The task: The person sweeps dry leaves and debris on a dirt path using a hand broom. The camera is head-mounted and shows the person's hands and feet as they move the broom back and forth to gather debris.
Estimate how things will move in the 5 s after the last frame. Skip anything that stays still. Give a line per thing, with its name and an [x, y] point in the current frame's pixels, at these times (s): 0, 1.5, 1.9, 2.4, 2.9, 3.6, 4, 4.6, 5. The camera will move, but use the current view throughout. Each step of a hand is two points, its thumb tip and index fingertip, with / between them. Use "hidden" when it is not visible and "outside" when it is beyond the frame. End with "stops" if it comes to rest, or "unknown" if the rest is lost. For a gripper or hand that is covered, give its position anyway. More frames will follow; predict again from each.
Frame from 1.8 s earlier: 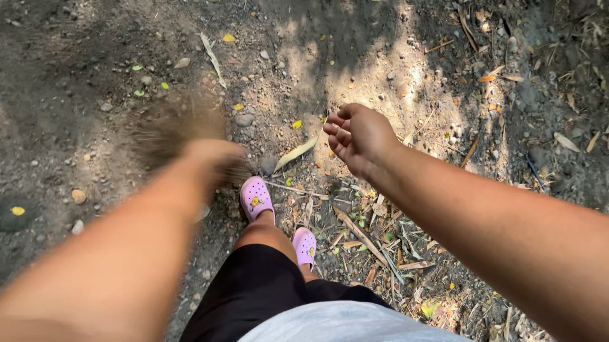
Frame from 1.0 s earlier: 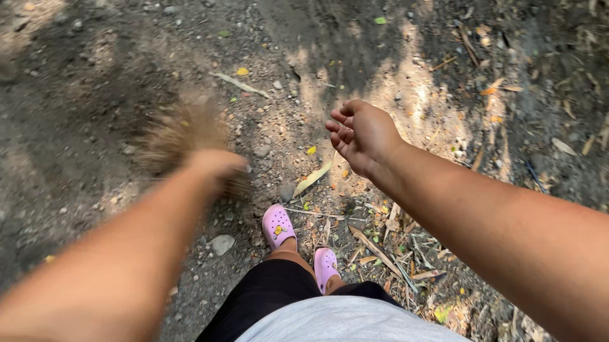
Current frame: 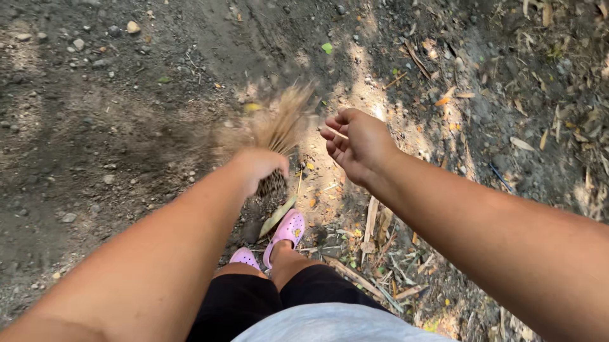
straw hand broom: [274, 138] [265, 72] outside [352, 29] outside outside [395, 9] [369, 77] [384, 164]
left hand: [284, 171]/[278, 169] [294, 117]/[299, 103] [298, 15]/[302, 4] [352, 49]/[345, 47] outside outside [387, 18]/[383, 17] [375, 92]/[368, 87] [337, 173]/[354, 167]
right hand: [341, 115]/[337, 118] [415, 77]/[408, 82] [406, 38]/[397, 46] [420, 20]/[413, 26] [420, 26]/[415, 32] [428, 52]/[425, 55] [429, 72]/[425, 75] [429, 146]/[424, 150] [356, 251]/[350, 247]

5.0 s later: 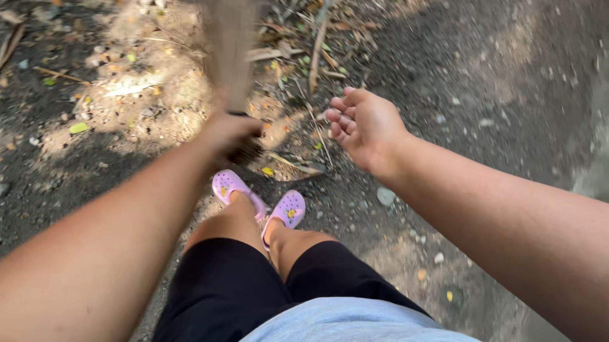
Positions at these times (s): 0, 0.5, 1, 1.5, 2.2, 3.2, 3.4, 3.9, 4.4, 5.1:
straw hand broom: [233, 81] [288, 162] [265, 128] [95, 77] [45, 86] [320, 154] [348, 180] [298, 67] [301, 71] [236, 25]
dry leaves and twigs: [300, 48] [300, 48] [300, 48] [300, 48] [300, 48] [300, 48] [300, 48] [315, 57] [310, 28] [295, 20]
left hand: [269, 131]/[248, 113] [276, 129]/[280, 142] [256, 148]/[254, 142] [97, 89]/[93, 87] [52, 108]/[50, 103] [314, 170]/[311, 165] [348, 164]/[342, 171] [311, 99]/[302, 87] [284, 39]/[290, 53] [228, 14]/[224, 25]
right hand: [349, 91]/[343, 95] [386, 158]/[378, 161] [335, 162]/[328, 167] [305, 156]/[299, 160] [278, 133]/[272, 138] [367, 127]/[358, 130] [400, 129]/[393, 130] [424, 110]/[417, 112] [412, 86]/[407, 87] [386, 56]/[383, 58]

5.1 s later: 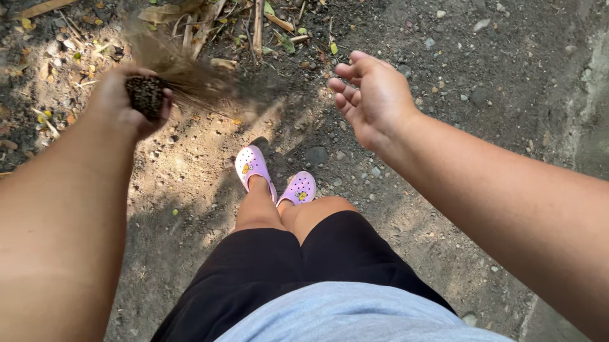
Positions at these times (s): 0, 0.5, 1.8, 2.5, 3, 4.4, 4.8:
straw hand broom: [167, 78] [214, 114] [314, 26] outside [322, 13] [356, 27] outside
dry leaves and twigs: [228, 27] outside outside outside stops
left hand: [151, 75]/[153, 83] [190, 116]/[189, 111] [311, 49]/[307, 51] outside outside/[297, 2] [344, 12]/[344, 20] outside
right hand: [356, 59]/[352, 57] [319, 47]/[317, 52] outside outside outside outside outside

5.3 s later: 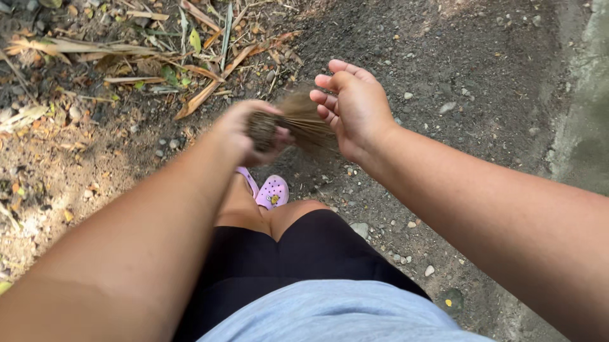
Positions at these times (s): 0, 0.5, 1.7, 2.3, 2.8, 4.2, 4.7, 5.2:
straw hand broom: [287, 125] [225, 66] [57, 50] [85, 92] [280, 25] outside outside outside
dry leaves and twigs: [167, 57] [107, 23] [91, 12] outside outside outside outside outside
left hand: [276, 107]/[278, 116] [236, 106]/[232, 89] [73, 68]/[66, 74] [45, 74]/[58, 90] [281, 41]/[279, 44] outside outside outside
right hand: [335, 81]/[336, 64] [286, 52]/[289, 36] [229, 18]/[231, 2] [256, 0]/outside outside outside outside outside

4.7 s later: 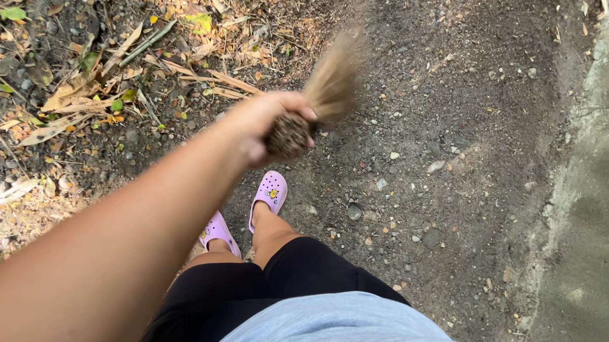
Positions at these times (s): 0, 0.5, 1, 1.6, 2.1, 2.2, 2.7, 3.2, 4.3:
straw hand broom: [312, 103] [133, 68] [274, 105] [176, 90] [8, 77] [36, 77] [50, 104] [270, 53] [250, 8]
dry leaves and twigs: [124, 71] [171, 48] [92, 81] [92, 81] [59, 55] [28, 69] [26, 62] [82, 24] [82, 24]
left hand: [310, 114]/[308, 114] [138, 57]/[131, 60] [262, 97]/[262, 100] [181, 110]/[175, 102] [20, 89]/[17, 97] [60, 89]/[44, 83] [32, 95]/[35, 103] [269, 56]/[267, 59] outside
right hand: [364, 45]/[347, 54] [375, 25]/[350, 40] [337, 52]/[309, 71] [258, 50]/[246, 68] [219, 46]/[214, 63] [215, 46]/[210, 64] [214, 33]/[208, 51] outside/[292, 9] outside

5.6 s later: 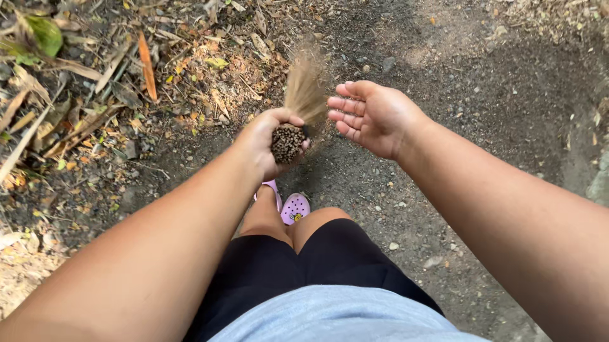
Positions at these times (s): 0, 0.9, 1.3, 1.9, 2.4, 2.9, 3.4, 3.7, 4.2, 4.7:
straw hand broom: [299, 112] [247, 127] [115, 62] [281, 103] [237, 5] [329, 59] [355, 7] [351, 45] outside outside
dry leaves and twigs: [90, 95] [90, 95] [51, 103] [84, 86] stops
left hand: [296, 118]/[298, 123] [236, 129]/[239, 137] [173, 94]/[143, 80] [263, 80]/[268, 87] [267, 38]/[262, 42] [302, 38]/[310, 45] [370, 31]/[357, 33] [323, 22]/[326, 30] [324, 22]/[314, 18] outside
right hand: [350, 84]/[338, 91] [317, 64]/[308, 72] [327, 59]/[316, 67] [359, 61]/[348, 66] [372, 11]/[359, 19] outside outside outside outside outside

